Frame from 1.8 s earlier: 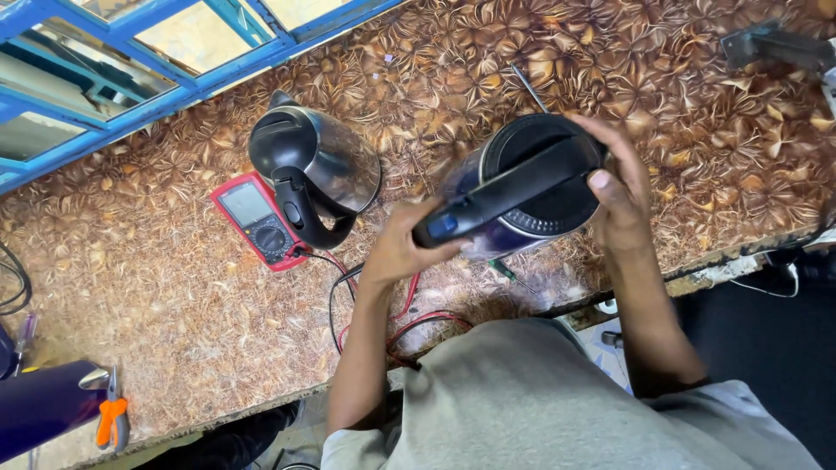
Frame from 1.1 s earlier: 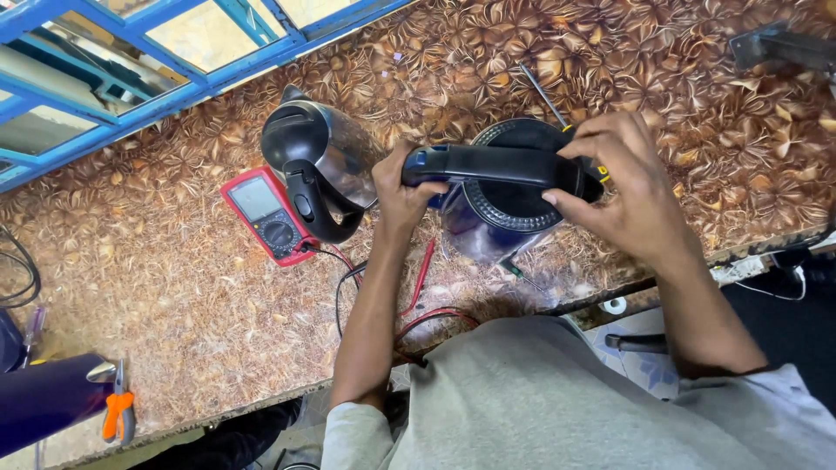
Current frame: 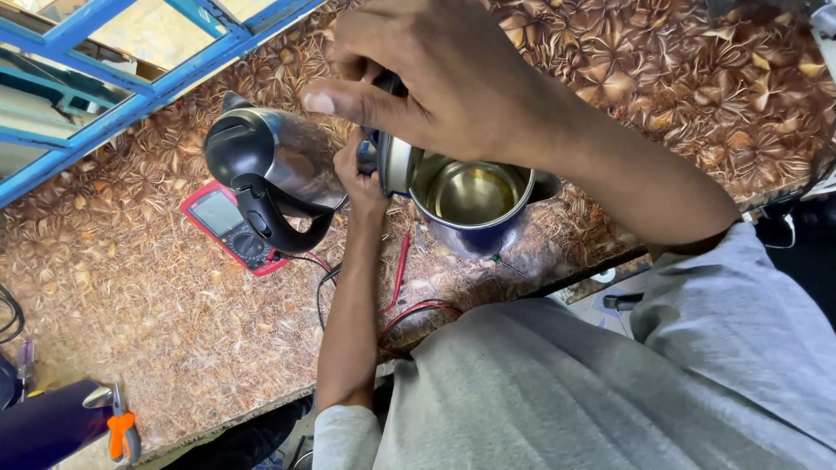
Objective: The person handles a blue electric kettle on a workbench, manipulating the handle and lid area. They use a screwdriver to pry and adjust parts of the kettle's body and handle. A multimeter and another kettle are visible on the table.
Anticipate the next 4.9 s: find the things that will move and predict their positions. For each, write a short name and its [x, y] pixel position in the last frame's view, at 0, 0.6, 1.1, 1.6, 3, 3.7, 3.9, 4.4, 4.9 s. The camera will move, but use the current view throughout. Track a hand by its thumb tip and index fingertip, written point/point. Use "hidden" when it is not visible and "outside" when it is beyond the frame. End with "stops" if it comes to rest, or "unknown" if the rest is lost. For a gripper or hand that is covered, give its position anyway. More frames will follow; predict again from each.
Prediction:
blue electric kettle: [473, 196] [461, 177] [474, 197] [486, 195] [448, 147] [420, 144] [411, 137] [401, 121] [396, 131]
left hand: [379, 173]/[388, 141] [404, 201]/[386, 182] [403, 246]/[395, 206] [401, 241]/[432, 244] [440, 119]/[435, 79] [419, 115]/[413, 87] [420, 114]/[410, 84] [426, 107]/[414, 74] [423, 108]/[412, 78]
right hand: [318, 98]/[361, 88] [464, 171]/[445, 129] [499, 188]/[473, 137] [536, 240]/[557, 171] [575, 84]/[573, 55] [547, 93]/[545, 85] [504, 138]/[499, 126] [456, 164]/[453, 158] [455, 168]/[450, 164]

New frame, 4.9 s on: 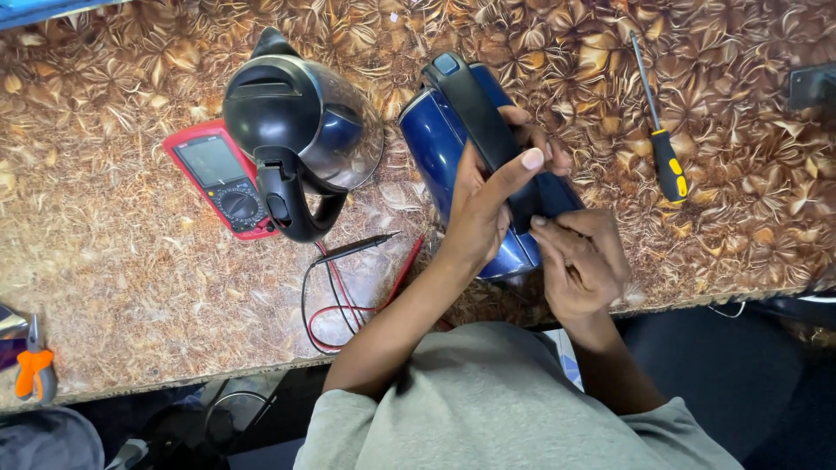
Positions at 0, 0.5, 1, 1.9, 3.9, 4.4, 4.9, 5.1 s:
blue electric kettle: [487, 170] [487, 173] [486, 174] [492, 178] [481, 194] [478, 196] [480, 196] [483, 204]
black and yellow screwdriver: [658, 128] [658, 128] [658, 128] [658, 128] hidden hidden [734, 275] [755, 265]
small metal screw: hidden [529, 225] [529, 225] [532, 223] hidden hidden [544, 199] [563, 186]
left hand: [535, 159]/[526, 112] [533, 162]/[525, 114] [532, 163]/[523, 116] [535, 163]/[526, 115] [521, 171]/[514, 131] [518, 175]/[512, 132] [512, 171]/[475, 129] [502, 193]/[427, 133]
right hand: [537, 228]/[533, 221] [529, 226]/[533, 221] [533, 230]/[534, 224] [563, 237]/[546, 222] unknown

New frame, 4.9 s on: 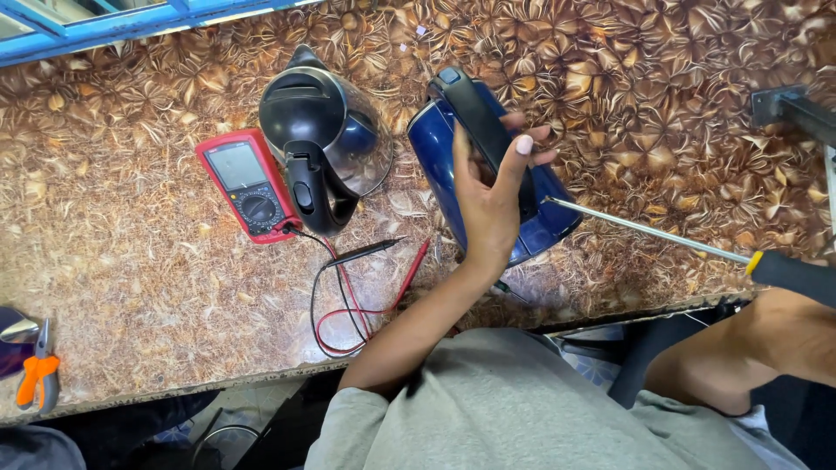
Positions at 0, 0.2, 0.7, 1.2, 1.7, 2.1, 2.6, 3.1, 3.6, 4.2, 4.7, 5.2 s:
blue electric kettle: [494, 170] [498, 172] [501, 186] [502, 187] [503, 187] [504, 187] [503, 185] [506, 180] [506, 178] [503, 177] stops
black and yellow screwdriver: [725, 253] [744, 251] [751, 247] [761, 243] [733, 247] [736, 247] [738, 246] [741, 245] [734, 209] [632, 188] [686, 178] [662, 150]
small metal screw: [546, 200] [562, 192] [566, 186] [577, 172] hidden hidden hidden [560, 211] [565, 207] hidden hidden hidden
left hand: [523, 143]/[489, 112] [515, 157]/[448, 113] [557, 177]/[520, 113] [552, 188]/[577, 168] [568, 192]/[574, 178] [570, 194]/[577, 177] [570, 192]/[577, 178] [541, 177]/[578, 158] [541, 177]/[578, 165] [539, 178]/[574, 165] [532, 184]/[565, 168] [527, 188]/[559, 177]

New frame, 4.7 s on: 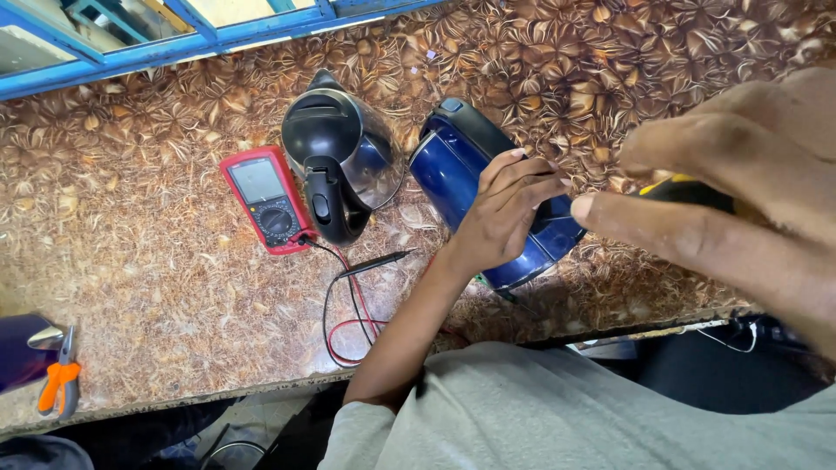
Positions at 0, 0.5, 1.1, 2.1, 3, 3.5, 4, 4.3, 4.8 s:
blue electric kettle: [495, 193] [500, 197] [477, 174] [502, 198] stops
black and yellow screwdriver: [660, 193] [631, 171] hidden [633, 197] hidden hidden hidden [640, 160] [652, 170]
left hand: [532, 199]/[562, 184] [527, 203]/[557, 192] [541, 220]/[548, 194] [527, 242]/[540, 221] [540, 234]/[552, 206] [545, 242]/[549, 203] [542, 234]/[548, 203] stops
right hand: [628, 237]/[610, 185] [615, 221]/[631, 175] [604, 239]/[548, 218] [662, 238]/[654, 175] unknown

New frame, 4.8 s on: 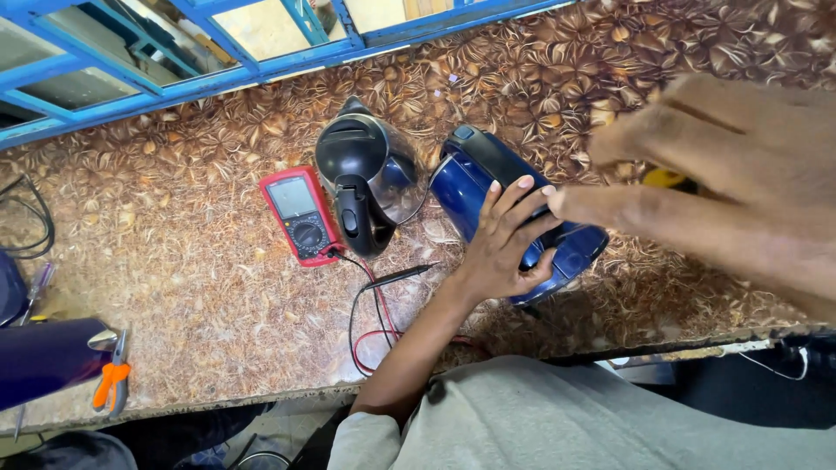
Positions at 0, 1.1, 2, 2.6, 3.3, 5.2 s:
black and yellow screwdriver: [653, 180] [623, 205] [648, 203] [630, 211] [610, 212] [722, 155]
right hand: [649, 241]/[575, 183] [613, 182]/[647, 194] [652, 251]/[614, 198] [626, 229]/[653, 180] [674, 231]/[624, 220] outside/[815, 132]

